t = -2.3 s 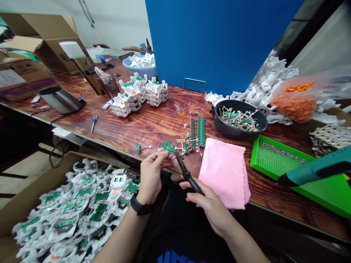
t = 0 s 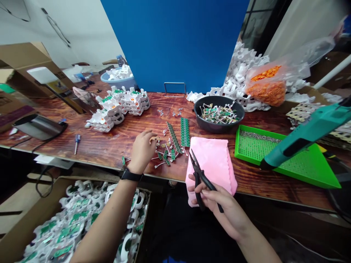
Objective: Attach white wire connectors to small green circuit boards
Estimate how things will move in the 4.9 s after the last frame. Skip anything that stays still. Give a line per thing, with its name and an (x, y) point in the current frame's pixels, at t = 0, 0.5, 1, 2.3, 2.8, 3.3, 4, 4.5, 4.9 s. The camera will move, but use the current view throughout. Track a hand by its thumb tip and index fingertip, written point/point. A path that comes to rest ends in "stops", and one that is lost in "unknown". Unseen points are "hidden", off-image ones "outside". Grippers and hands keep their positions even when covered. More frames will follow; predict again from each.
black needle-nose pliers: (197, 171) (198, 173) (195, 172) (207, 172) (208, 171) (214, 166) (190, 170) (182, 173) (182, 175)
long green circuit board strip: (174, 137) (174, 136) (160, 128) (162, 171) (164, 168) (176, 149) (154, 157) (142, 157) (142, 162)
left hand: (155, 139)/(159, 137) (177, 145)/(173, 153) (155, 131)/(157, 131) (146, 179)/(140, 182) (145, 175)/(144, 174) (146, 167)/(150, 170) (132, 173)/(133, 172) (144, 174)/(151, 167) (154, 166)/(155, 165)
right hand: (203, 193)/(198, 192) (204, 197)/(199, 196) (200, 194)/(195, 194) (212, 188)/(205, 183) (211, 186)/(206, 184) (212, 180)/(209, 185) (195, 178)/(191, 185) (181, 182)/(179, 187) unknown

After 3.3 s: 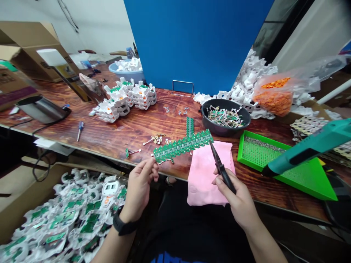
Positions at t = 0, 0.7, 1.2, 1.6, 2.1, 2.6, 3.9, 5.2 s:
black needle-nose pliers: (220, 166) (196, 168) (187, 170) (187, 171) (187, 173) (182, 175) (178, 174) (178, 174)
long green circuit board strip: (183, 146) (160, 151) (149, 150) (149, 154) (149, 155) (149, 156) (148, 157) (145, 157)
left hand: (154, 160)/(156, 163) (138, 164)/(138, 164) (151, 167)/(156, 161) (161, 160)/(162, 159) (158, 160)/(159, 160) (153, 159)/(152, 162) (155, 158)/(154, 160) (158, 156)/(159, 158)
right hand: (217, 180)/(214, 184) (201, 176)/(195, 182) (187, 178)/(184, 183) unknown

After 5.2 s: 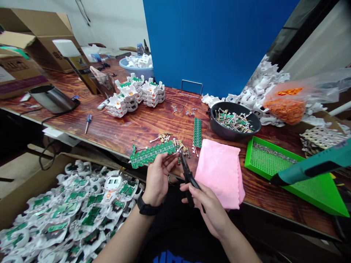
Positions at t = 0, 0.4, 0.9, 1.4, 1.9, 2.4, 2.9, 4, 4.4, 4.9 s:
black needle-nose pliers: (187, 174) (186, 175) (192, 174) (197, 173) (199, 173) (195, 167) (190, 170) stops
long green circuit board strip: (154, 154) (157, 155) (162, 153) (168, 150) (172, 150) (164, 150) (162, 149) (168, 150) (164, 148) (169, 149)
left hand: (167, 154)/(168, 156) (170, 155)/(171, 157) (164, 155)/(169, 156) (151, 159)/(155, 164) (155, 160)/(152, 159) (150, 160)/(148, 161) (150, 159)/(147, 161) (156, 159)/(155, 161) (155, 157)/(154, 159) (161, 157)/(159, 160)
right hand: (190, 186)/(183, 190) (188, 186)/(181, 190) (191, 185)/(187, 183) (197, 185)/(193, 182) (199, 183)/(195, 182) (200, 177)/(193, 183) (190, 183)/(185, 180) stops

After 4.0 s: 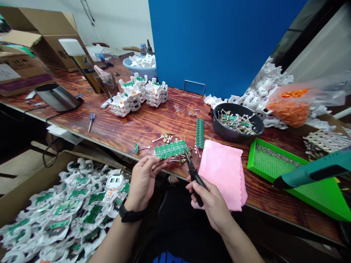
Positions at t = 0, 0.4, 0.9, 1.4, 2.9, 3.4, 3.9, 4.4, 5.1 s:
left hand: (160, 158)/(158, 161) (158, 156)/(157, 159) (164, 157)/(163, 159) (165, 154)/(163, 156) (171, 155)/(169, 157) (169, 152)/(168, 154) (174, 154)/(173, 156) (175, 152)/(173, 153) (172, 151)/(171, 152)
right hand: (194, 183)/(188, 182) (196, 182)/(188, 182) (195, 182)/(188, 182) (192, 185)/(185, 183) (192, 184)/(186, 184) (192, 183)/(186, 185) (193, 182)/(187, 184) (189, 185)/(184, 187) (189, 186)/(183, 190)

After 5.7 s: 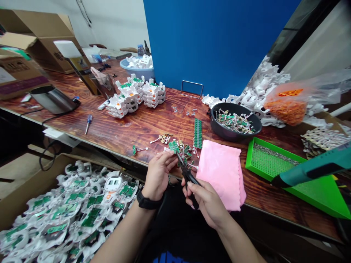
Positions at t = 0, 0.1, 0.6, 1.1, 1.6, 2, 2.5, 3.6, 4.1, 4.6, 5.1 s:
black needle-nose pliers: (185, 172) (186, 172) (189, 164) (217, 163) (224, 166) (227, 167) (225, 167) (223, 165) (219, 166) (213, 166) (203, 164)
long green circuit board strip: (174, 146) (174, 146) (168, 136) hidden hidden hidden hidden hidden hidden hidden hidden
long green circuit board strip: (197, 134) (197, 134) (197, 134) (197, 134) (199, 136) (208, 110) (203, 131) (194, 139) (185, 141) (180, 142) (169, 139)
left hand: (174, 152)/(173, 153) (174, 152)/(173, 152) (171, 142)/(170, 143) (196, 134)/(189, 128) (206, 132)/(199, 122) (202, 120)/(205, 106) (194, 137)/(202, 126) (172, 147)/(172, 150) (162, 150)/(163, 149) (156, 151)/(156, 150) (150, 150)/(150, 150)
right hand: (188, 183)/(185, 186) (189, 182)/(187, 187) (194, 178)/(189, 184) (226, 178)/(222, 188) (233, 183)/(231, 195) (230, 181)/(223, 185) (224, 177)/(218, 169) (221, 173)/(217, 171) (217, 176)/(214, 174) (216, 177)/(210, 178) (206, 176)/(201, 178)

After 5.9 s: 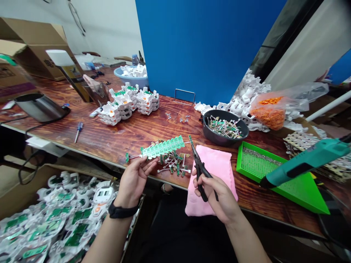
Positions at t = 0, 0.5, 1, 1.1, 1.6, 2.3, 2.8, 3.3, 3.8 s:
black needle-nose pliers: (199, 165) (194, 169) (195, 171) (195, 171) (196, 167) (193, 171) (188, 170) (193, 169) (188, 171)
left hand: (146, 159)/(146, 159) (147, 158)/(146, 159) (149, 158)/(149, 160) (150, 159)/(149, 159) (150, 160)/(149, 159) (151, 159)/(150, 160) (152, 157)/(151, 159) (155, 160)/(154, 160) (156, 159)/(156, 160)
right hand: (202, 177)/(199, 184) (195, 181)/(189, 174) (195, 180)/(191, 176) (195, 180)/(191, 179) (200, 177)/(198, 184) (193, 183)/(190, 182) (191, 185)/(189, 186) (195, 182)/(193, 185) (189, 185)/(186, 182)

